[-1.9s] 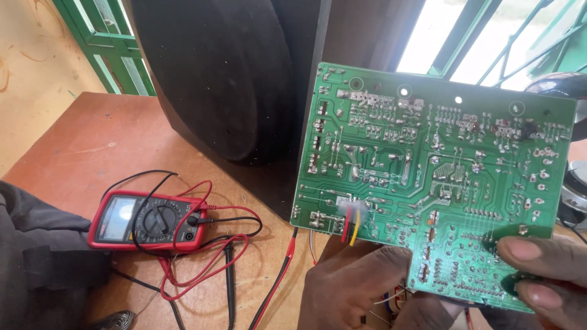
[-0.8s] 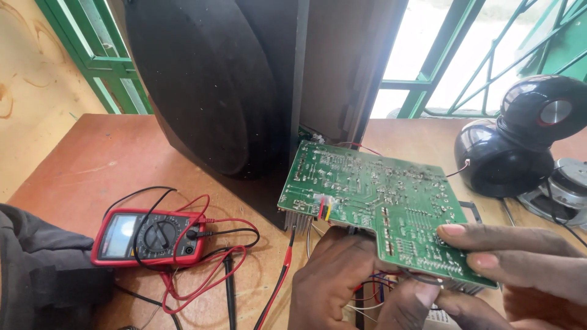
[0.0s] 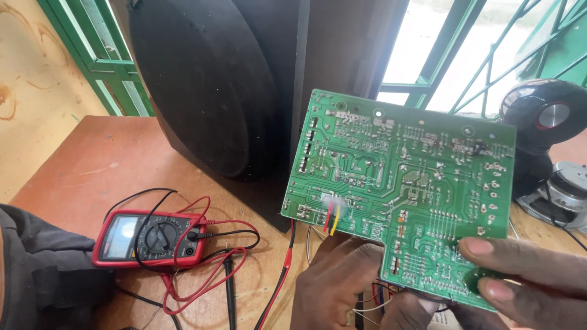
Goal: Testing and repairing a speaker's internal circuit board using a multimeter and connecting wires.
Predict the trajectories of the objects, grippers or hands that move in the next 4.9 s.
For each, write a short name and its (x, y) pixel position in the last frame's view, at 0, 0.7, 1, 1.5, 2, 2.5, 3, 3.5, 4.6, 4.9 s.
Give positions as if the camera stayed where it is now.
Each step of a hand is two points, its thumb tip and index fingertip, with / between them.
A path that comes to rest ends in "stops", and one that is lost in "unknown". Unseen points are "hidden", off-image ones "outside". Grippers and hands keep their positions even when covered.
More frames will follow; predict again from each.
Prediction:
green circuit board: (404, 188) (396, 214) (396, 225) (417, 216) (392, 200) (425, 174) (428, 173) (426, 175) (385, 203) (376, 213)
ribbon cable with white connector: hidden (433, 268) (428, 255) (428, 262) (435, 267) hidden hidden hidden (423, 254) (409, 247)
left hand: (426, 287)/(431, 259) (431, 273)/(427, 261) (418, 267)/(413, 258) (414, 270)/(424, 254) (428, 275)/(427, 262) (439, 283)/(443, 259) (439, 280)/(444, 258) (440, 287)/(442, 262) (420, 264)/(413, 260) (410, 256)/(412, 258)
right hand: (501, 319)/(471, 261) (452, 298)/(491, 248) (463, 294)/(488, 231) (503, 267)/(500, 216) (482, 311)/(488, 238) (502, 327)/(486, 257) (504, 320)/(493, 259) (512, 313)/(495, 254) (429, 288)/(475, 242) (432, 281)/(465, 231)

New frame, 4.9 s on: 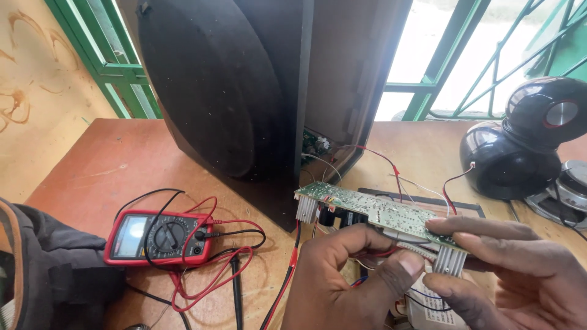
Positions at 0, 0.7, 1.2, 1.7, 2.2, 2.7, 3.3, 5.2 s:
green circuit board: (381, 215) (374, 209) (376, 209) (372, 209) (372, 221) (383, 209) (389, 199) (340, 187)
ribbon cable with white connector: (415, 249) (407, 248) (405, 243) (407, 247) (409, 244) (413, 227) (416, 222) hidden
left hand: (415, 259)/(417, 260) (410, 256)/(408, 264) (408, 249)/(405, 263) (409, 253)/(404, 262) (413, 251)/(414, 258) (398, 256)/(390, 227) (381, 260)/(401, 210) (401, 264)/(390, 234)
right hand: (437, 283)/(471, 234) (425, 287)/(458, 239) (425, 283)/(455, 242) (414, 287)/(446, 252) (419, 285)/(447, 249) (451, 250)/(465, 212) (480, 254)/(465, 209) (483, 260)/(486, 239)

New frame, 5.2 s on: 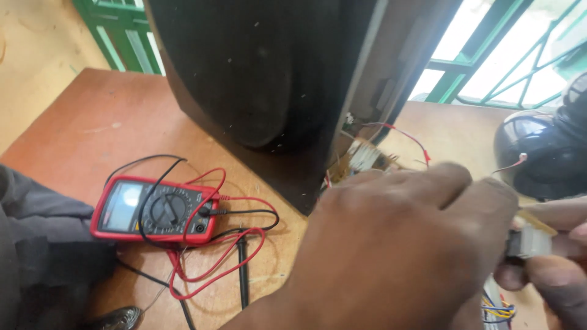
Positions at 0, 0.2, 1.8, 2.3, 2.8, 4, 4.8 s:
green circuit board: (381, 163) (501, 231) (432, 224) (416, 229) (412, 228) (416, 212) (409, 210)
left hand: (474, 264)/(465, 224) (450, 234)/(465, 217) (403, 268)/(413, 265) outside/(398, 320) outside/(486, 312) (461, 293)/(430, 299) (444, 279)/(432, 279)
right hand: (553, 263)/(551, 238) (511, 267)/(532, 247) unknown

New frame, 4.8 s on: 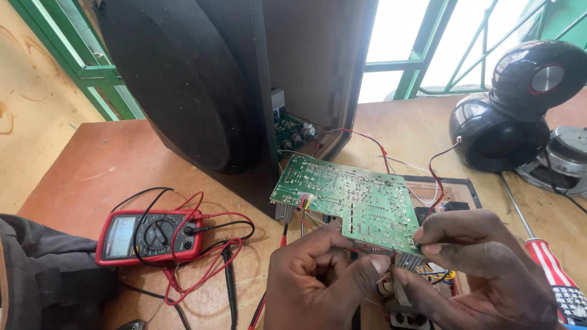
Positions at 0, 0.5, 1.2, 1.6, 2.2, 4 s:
green circuit board: (353, 202) (358, 200) (354, 198) (357, 207) (352, 209) (383, 212)
left hand: (384, 255)/(378, 257) (378, 253)/(363, 268) (368, 255)/(341, 266) (372, 255)/(353, 272) (380, 254)/(360, 268) (394, 293)/(351, 309)
right hand: (399, 272)/(431, 256) (396, 272)/(434, 260) (393, 274)/(436, 270) (394, 272)/(430, 269) (396, 278)/(425, 259) (486, 284)/(505, 328)

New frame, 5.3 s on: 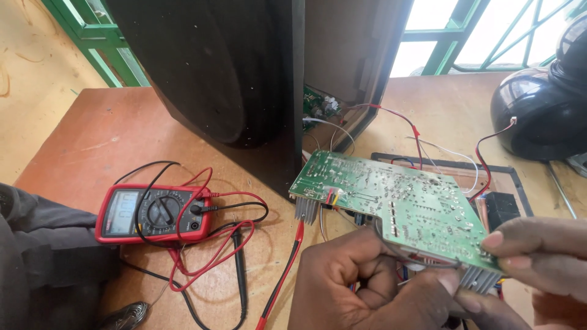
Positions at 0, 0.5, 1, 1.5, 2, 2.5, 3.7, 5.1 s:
green circuit board: (394, 204) (391, 199) (377, 190) (385, 209) (385, 236) stops
red digital multimeter: (153, 214) (153, 214) (153, 214) (153, 214) (153, 214) (142, 178) (180, 226) (195, 273)
red and black test leads: (219, 240) (219, 240) (219, 240) (219, 240) (219, 240) (219, 240) (209, 291) outside
ribbon cable with white connector: (433, 262) (426, 261) (392, 240) hidden hidden hidden hidden hidden
left hand: (450, 272)/(453, 230) (441, 272)/(445, 259) (415, 245)/(380, 269) (330, 290)/(330, 267) (85, 168)/(85, 154) outside/(12, 139) (127, 297)/(129, 294) (229, 228)/(207, 200)
right hand: (469, 294)/(516, 260) (454, 289)/(487, 260) (425, 259)/(454, 241) (425, 281)/(448, 257) (214, 252)/(246, 251) (121, 227)/(155, 162) (147, 259)/(199, 197) outside

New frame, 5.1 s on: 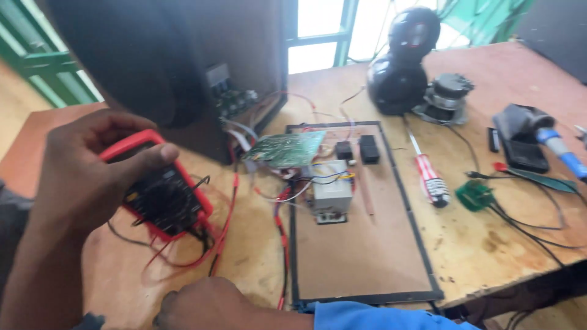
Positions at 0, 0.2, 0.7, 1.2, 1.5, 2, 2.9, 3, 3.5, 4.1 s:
red digital multimeter: (158, 188) (189, 191) (196, 205) outside outside outside outside outside outside outside
red and black test leads: (183, 252) (189, 272) (235, 276) (167, 285) (154, 284) (179, 249) (222, 109) (222, 115) (204, 159) (136, 275)
coil of solder wire: hidden (270, 265) hidden hidden hidden hidden (401, 183) (401, 183) hidden hidden
left hand: (172, 150)/(158, 139) (202, 151)/(187, 136) (164, 150)/(195, 137) outside outside outside outside outside outside outside
right hand: (166, 320)/(182, 322) (282, 265)/(279, 268) (375, 139)/(378, 129) (100, 258)/(83, 222) (67, 265)/(39, 223) outside/(15, 77) (205, 145)/(198, 135) (194, 148)/(183, 130) (258, 101)/(244, 119) (166, 168)/(174, 186)

